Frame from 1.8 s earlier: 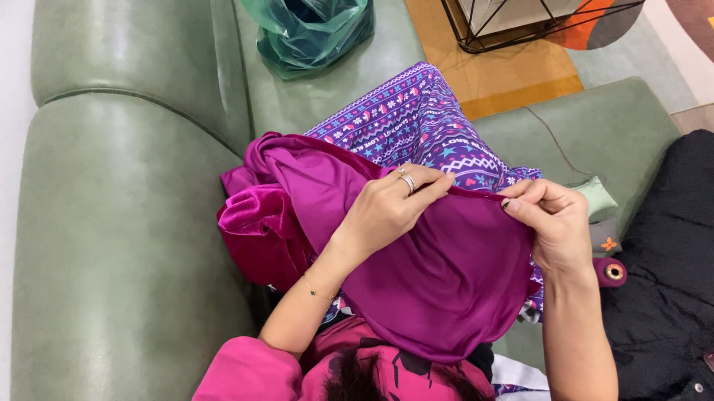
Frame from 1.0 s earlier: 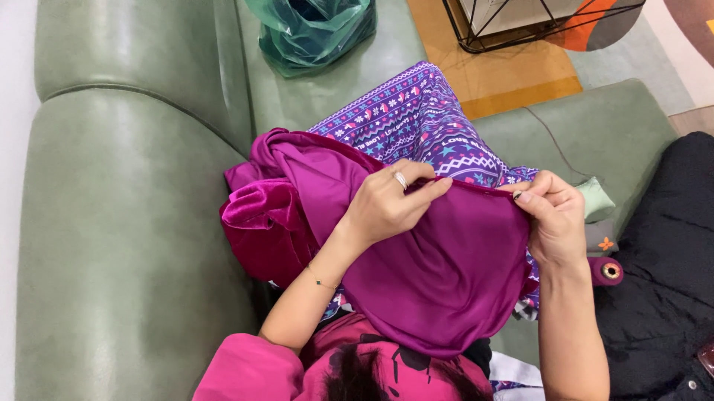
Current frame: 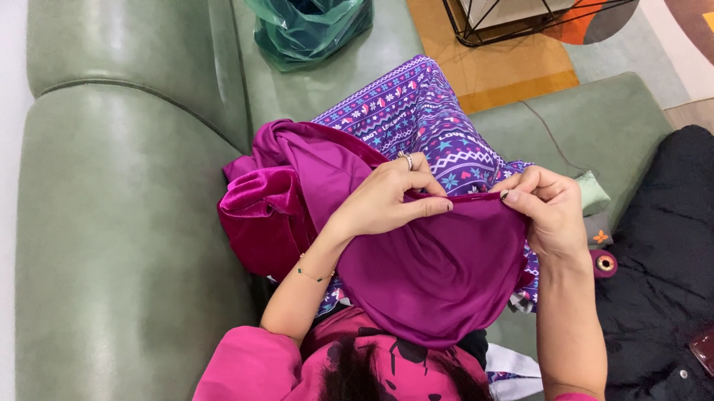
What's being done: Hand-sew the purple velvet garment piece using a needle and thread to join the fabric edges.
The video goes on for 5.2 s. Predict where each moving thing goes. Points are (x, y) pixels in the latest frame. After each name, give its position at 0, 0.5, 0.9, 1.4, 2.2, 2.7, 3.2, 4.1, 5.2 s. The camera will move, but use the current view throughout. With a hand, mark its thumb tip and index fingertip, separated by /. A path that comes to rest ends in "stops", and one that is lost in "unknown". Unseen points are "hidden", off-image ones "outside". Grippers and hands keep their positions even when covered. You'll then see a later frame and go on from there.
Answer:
purple velvet garment: (390, 241) (392, 240) (390, 237) (391, 238) (394, 237) (394, 264) (393, 261) (392, 235) (400, 239)
sewing needle with thread: (477, 198) (482, 193) (490, 173) (491, 178) (490, 182) (473, 206) (479, 210) (493, 177) (497, 182)
left hand: (448, 205)/(446, 203) (442, 197)/(453, 174) (442, 175)/(448, 163) (437, 173)/(449, 166) (461, 171)/(459, 153) (449, 211)/(452, 207) (456, 211)/(456, 206) (426, 167)/(440, 159) (452, 175)/(457, 168)
right hand: (504, 197)/(520, 203) (508, 192)/(523, 198) (509, 178)/(519, 189) (510, 182)/(518, 191) (512, 183)/(523, 196) (492, 204)/(505, 215) (497, 207)/(508, 216) (517, 177)/(523, 188) (526, 187)/(534, 203)

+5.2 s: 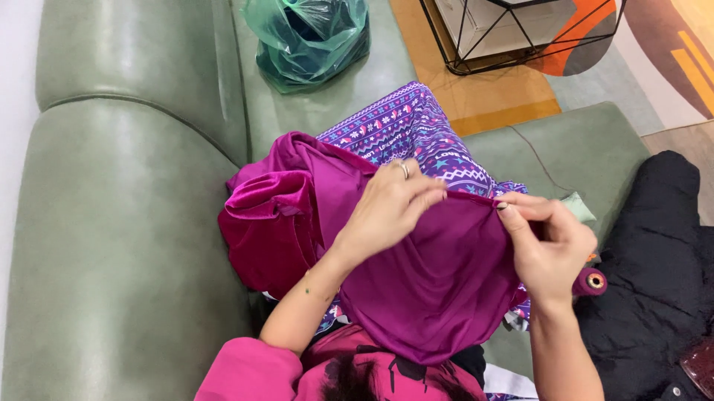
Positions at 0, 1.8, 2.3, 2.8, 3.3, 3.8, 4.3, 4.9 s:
purple velvet garment: (393, 254) (390, 279) (385, 268) (391, 269) (406, 293) (379, 263) (384, 264) (381, 258)
sewing needle with thread: (482, 200) (488, 289) hidden hidden hidden (450, 211) stops
left hand: (441, 194)/(445, 187) (417, 213)/(413, 221) (394, 208)/(386, 223) (402, 208)/(398, 220) (445, 243)/(435, 251) (424, 209)/(418, 203) (422, 213)/(420, 206) (399, 201)/(417, 198)
right hand: (508, 205)/(515, 220) (527, 305)/(529, 298) unknown

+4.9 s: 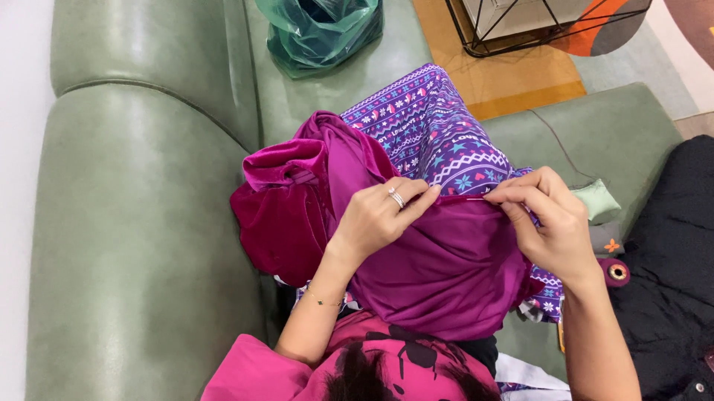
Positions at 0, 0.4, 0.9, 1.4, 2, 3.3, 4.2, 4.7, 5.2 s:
purple velvet garment: (396, 248) (396, 244) (398, 247) (401, 257) (401, 258) (402, 249) (401, 252) (407, 271) (395, 257)
sewing needle with thread: (474, 198) (473, 200) (475, 198) (460, 200) (451, 200) (496, 227) (507, 199) (509, 205) (492, 192)
left hand: (416, 190)/(435, 187) (412, 192)/(426, 191) (440, 192)/(429, 189) (437, 206)/(435, 203) (434, 208)/(430, 203) (410, 198)/(427, 182) (309, 195)/(289, 162) (446, 193)/(460, 187) (412, 189)/(436, 174)
right hand: (505, 196)/(491, 197) (501, 199)/(492, 200) (504, 196)/(491, 197) (486, 197)/(475, 199) (472, 200)/(462, 201) (506, 230)/(522, 235) (524, 204)/(544, 215) (531, 206)/(548, 213) (509, 193)/(522, 202)

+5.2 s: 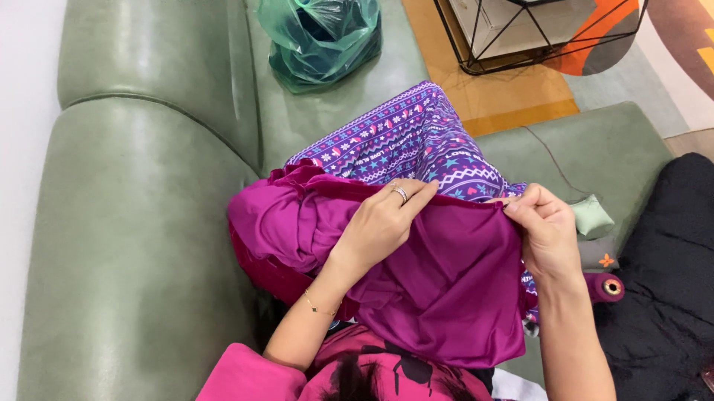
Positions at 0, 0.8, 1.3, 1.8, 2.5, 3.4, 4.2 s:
purple velvet garment: (396, 265) (395, 267) (395, 267) (401, 271) (399, 274) (400, 284) (399, 285)
sewing needle with thread: (491, 203) (505, 206) (508, 207) (491, 219) (498, 218) (480, 243) (484, 246)
left hand: (414, 199)/(437, 184) (434, 201)/(451, 201) (434, 200)/(450, 193) (461, 197)/(462, 187) (454, 220)/(452, 223) (466, 235)/(466, 232) (464, 236)/(461, 234)
right hand: (507, 204)/(519, 213) (519, 208)/(535, 217) (524, 207)/(540, 215) (509, 220)/(524, 224) (516, 220)/(522, 232) (506, 236)/(517, 246) (507, 240)/(520, 251)

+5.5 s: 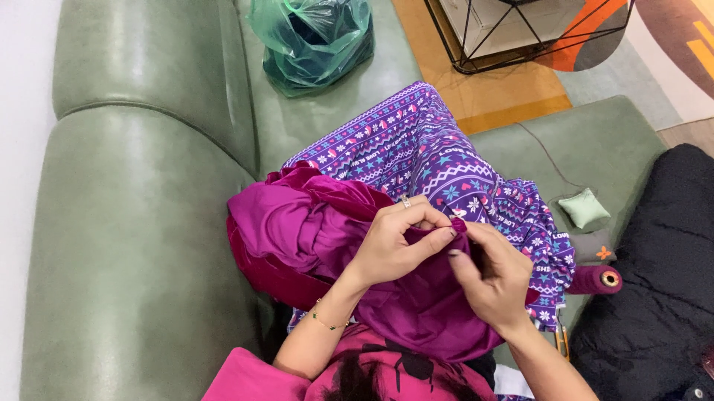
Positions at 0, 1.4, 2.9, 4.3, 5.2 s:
purple velvet garment: (388, 287) (385, 288) (389, 268) (392, 276) (401, 288)
sewing needle with thread: (457, 231) (472, 273) (443, 221) (451, 212) (444, 214)
left hand: (453, 232)/(450, 232) (426, 230)/(417, 239) (392, 214)/(408, 208) (427, 221)/(424, 223) (437, 224)/(436, 222)
right hand: (454, 245)/(456, 227) (488, 267)/(488, 285) (463, 220)/(455, 222) (476, 210)/(462, 210) (464, 212)/(453, 211)

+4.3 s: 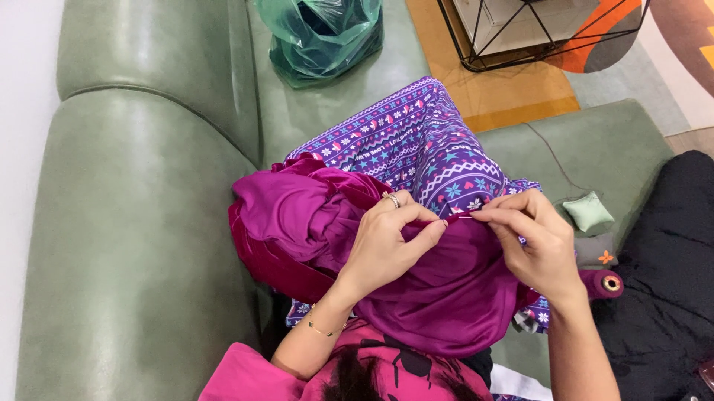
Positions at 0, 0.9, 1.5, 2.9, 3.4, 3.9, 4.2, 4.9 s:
purple velvet garment: (402, 278) (410, 292) (400, 284) (394, 261) (391, 258) (389, 258) (388, 262) (396, 278)
sewing needle with thread: (464, 216) (457, 218) (476, 226) (492, 207) (493, 206) (495, 206) (475, 208) (478, 225)
left hand: (440, 225)/(436, 227) (450, 228)/(449, 227) (455, 228)/(457, 224) (443, 203)/(448, 183) (435, 188)/(451, 192) (455, 194)/(446, 184) (458, 195)/(458, 183) (451, 227)/(453, 223)
right hand: (490, 216)/(476, 215) (478, 216)/(467, 216) (492, 229)/(505, 241) (509, 207)/(522, 218) (510, 207)/(523, 218) (510, 208)/(527, 221) (489, 210)/(503, 222) (497, 229)/(508, 237)

